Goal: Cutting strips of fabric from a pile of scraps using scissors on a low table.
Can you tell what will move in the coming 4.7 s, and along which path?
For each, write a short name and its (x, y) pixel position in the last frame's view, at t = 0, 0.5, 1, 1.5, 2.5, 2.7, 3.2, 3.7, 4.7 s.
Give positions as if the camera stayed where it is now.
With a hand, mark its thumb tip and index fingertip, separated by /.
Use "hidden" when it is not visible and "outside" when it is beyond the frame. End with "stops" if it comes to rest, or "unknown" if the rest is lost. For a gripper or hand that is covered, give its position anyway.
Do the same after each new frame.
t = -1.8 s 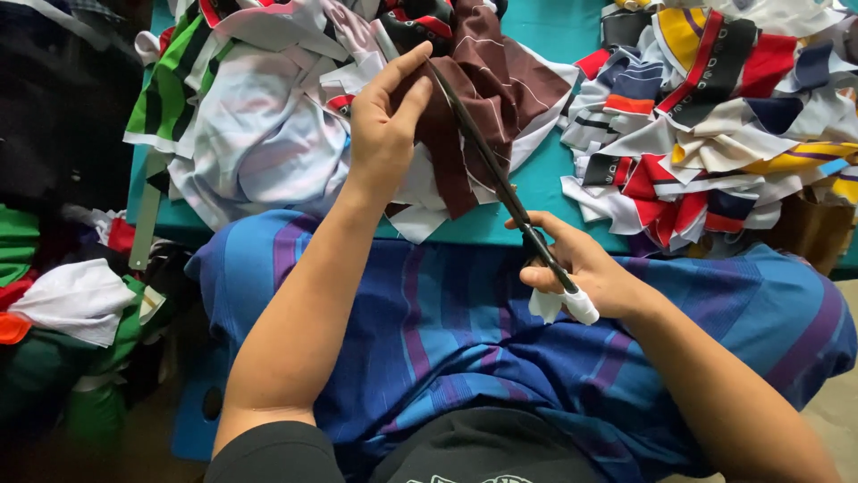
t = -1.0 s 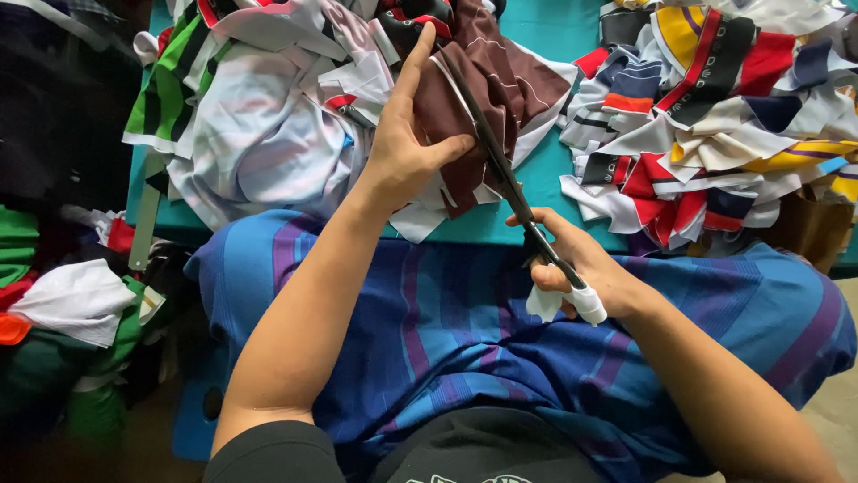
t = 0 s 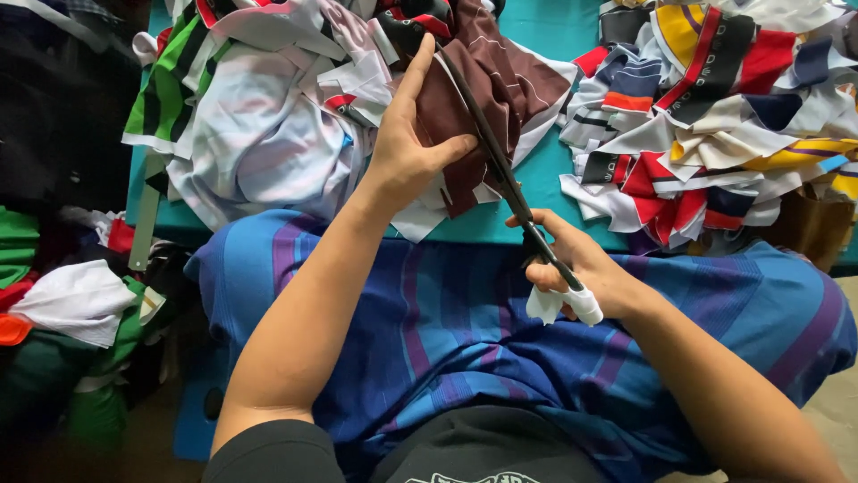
left hand: (475, 139)/(430, 37) (476, 140)/(431, 37) (475, 142)/(432, 38) (438, 94)/(432, 36) (474, 143)/(439, 32) stops

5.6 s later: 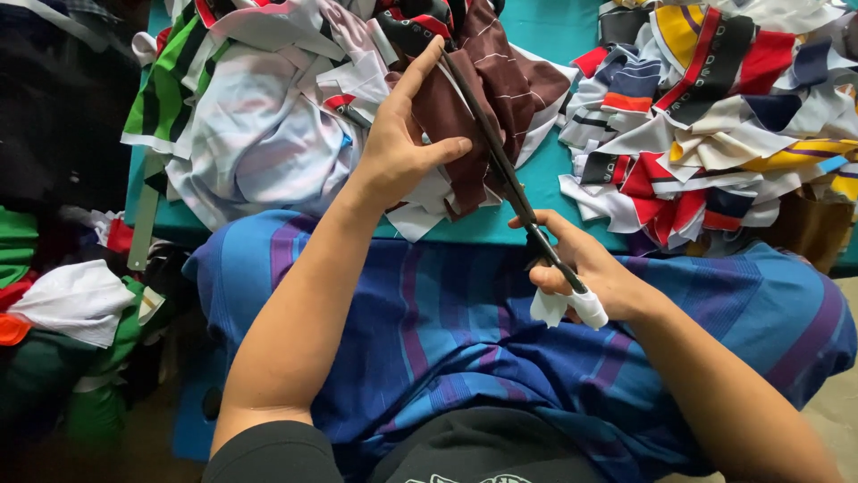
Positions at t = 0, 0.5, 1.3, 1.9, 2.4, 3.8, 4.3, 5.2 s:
large black scissors with white-wrapped handle: (517, 199) (516, 199) (514, 200) (514, 201) (513, 197) (515, 195) (516, 196) (687, 122)
left hand: (471, 142)/(441, 41) (453, 103)/(441, 41) (467, 136)/(438, 32) (467, 140)/(440, 37) (458, 128)/(436, 34) (478, 146)/(433, 43) (477, 149)/(434, 43) (455, 119)/(470, 99)
right hand: (530, 276)/(508, 229) (527, 275)/(508, 228) (537, 282)/(508, 228) (530, 277)/(507, 231) (527, 273)/(505, 230) (534, 276)/(508, 225) (526, 274)/(506, 228) (654, 167)/(695, 121)

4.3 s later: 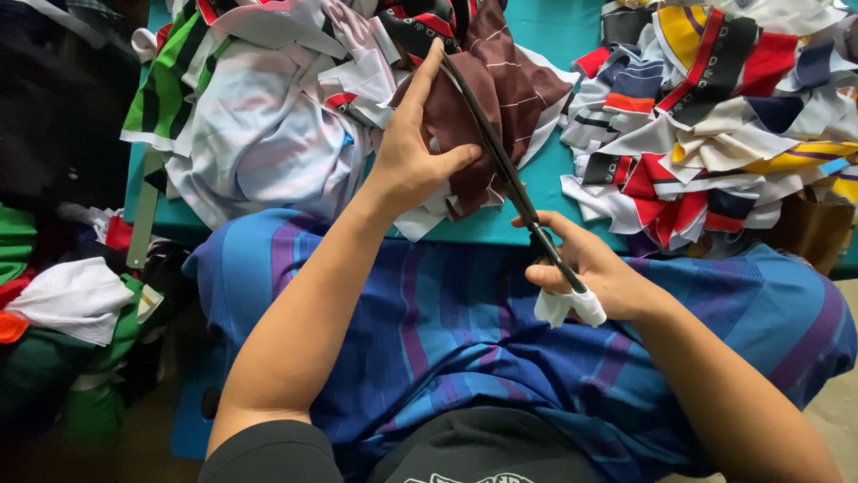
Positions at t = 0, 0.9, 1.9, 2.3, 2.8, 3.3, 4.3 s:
large black scissors with white-wrapped handle: (519, 196) (691, 123) (628, 122) stops
left hand: (481, 148)/(438, 42) (458, 118)/(474, 99) (461, 168)/(488, 157) (465, 179)/(483, 175) (485, 160)/(498, 141) (648, 262)/(643, 246) (467, 122)/(439, 153)
right hand: (529, 275)/(509, 228) (657, 167)/(698, 122) (627, 152)/(635, 129) (620, 225)/(654, 194) (526, 194)/(529, 116) (510, 184)/(514, 174) (519, 176)/(528, 172)

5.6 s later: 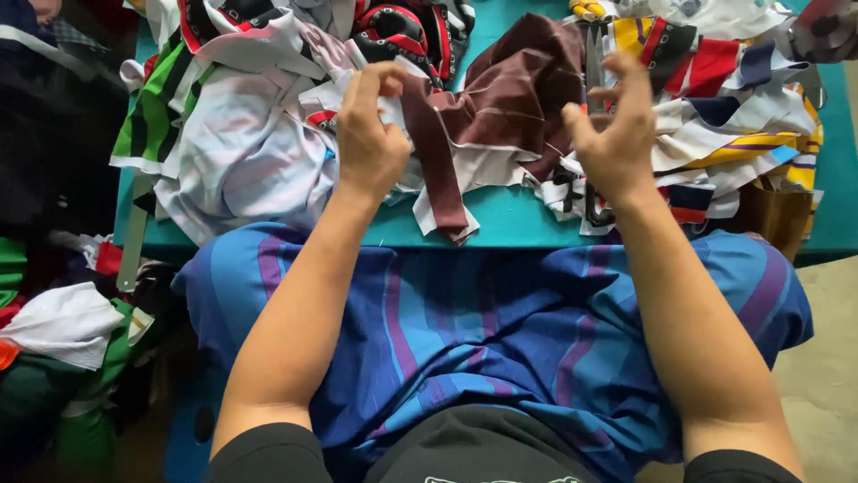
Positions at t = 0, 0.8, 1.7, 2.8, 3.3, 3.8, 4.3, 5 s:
large black scissors with white-wrapped handle: (595, 118) (593, 116) (578, 122) (533, 141) (537, 142) (467, 210) (486, 196) (466, 216)
left hand: (377, 133)/(403, 81) (437, 190)/(443, 178) (443, 188)/(442, 174) (521, 238)/(506, 219) (514, 220)/(512, 208) (358, 83)/(427, 70) (303, 58)/(373, 42) (430, 109)/(442, 119)
right hand: (569, 106)/(604, 60) (567, 166)/(588, 136) (572, 150)/(591, 125) (503, 140)/(523, 129) (512, 139)/(535, 130) (456, 223)/(471, 207) (471, 208)/(482, 189) (472, 215)/(453, 217)

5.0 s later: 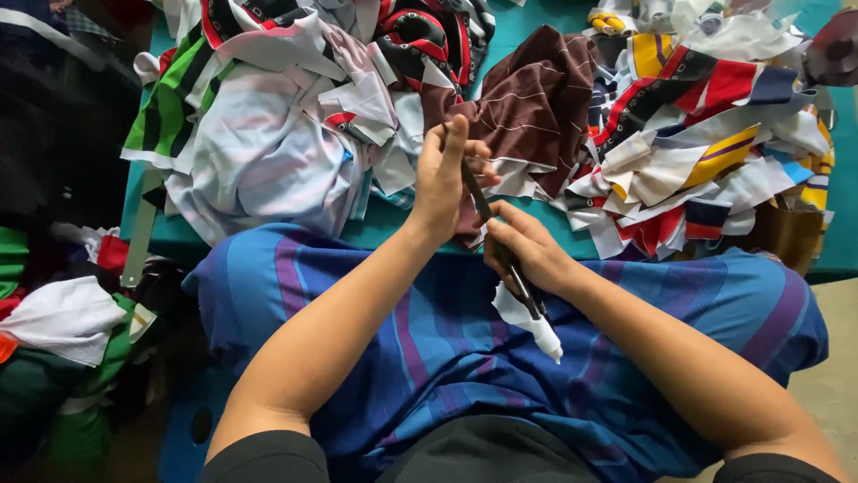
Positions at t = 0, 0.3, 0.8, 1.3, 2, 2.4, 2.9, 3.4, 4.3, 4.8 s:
large black scissors with white-wrapped handle: (488, 225) (480, 230) (465, 223) (449, 210) (472, 212) (525, 140) (540, 118) (618, 85) (617, 89) (589, 105)
left hand: (457, 117)/(465, 127) (434, 116)/(457, 147) (416, 110)/(433, 140) (375, 97)/(395, 128) (401, 77)/(440, 117) (457, 145)/(442, 144) (465, 147)/(453, 146) (464, 119)/(438, 64) (483, 170)/(504, 165) (438, 105)/(460, 75)
right hand: (493, 225)/(472, 225) (481, 236)/(463, 230) (465, 242)/(443, 236) (516, 249)/(482, 220) (475, 283)/(466, 235) (502, 203)/(528, 154) (531, 168)/(556, 134) (577, 128)/(616, 87) (572, 131)/(608, 110) (590, 153)/(573, 130)

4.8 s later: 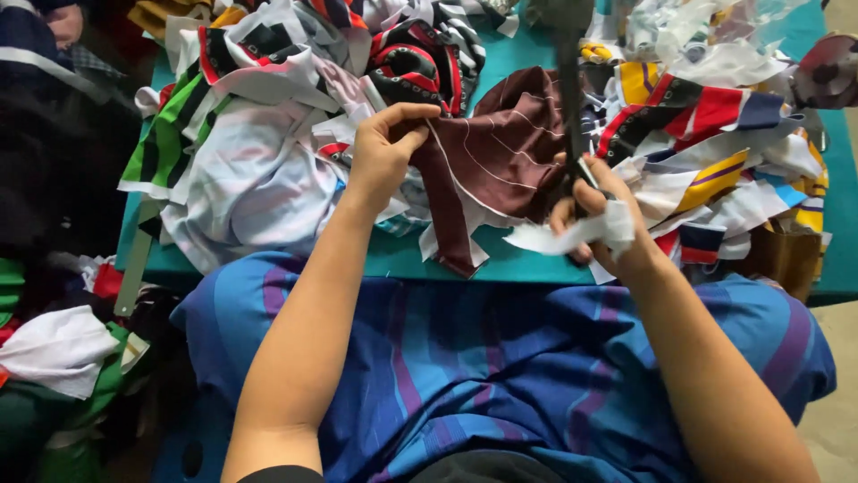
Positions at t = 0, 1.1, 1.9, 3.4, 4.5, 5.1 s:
large black scissors with white-wrapped handle: (574, 134) (501, 211) (502, 224) (498, 222) stops
left hand: (426, 135)/(446, 107) (449, 150)/(437, 90) (471, 167)/(442, 92) (465, 163)/(438, 87) (443, 147)/(435, 92) (464, 176)/(433, 92)
right hand: (576, 181)/(560, 157) (563, 275)/(505, 239) (522, 284)/(495, 241) (514, 285)/(490, 241) (507, 291)/(490, 244) (511, 294)/(491, 245)

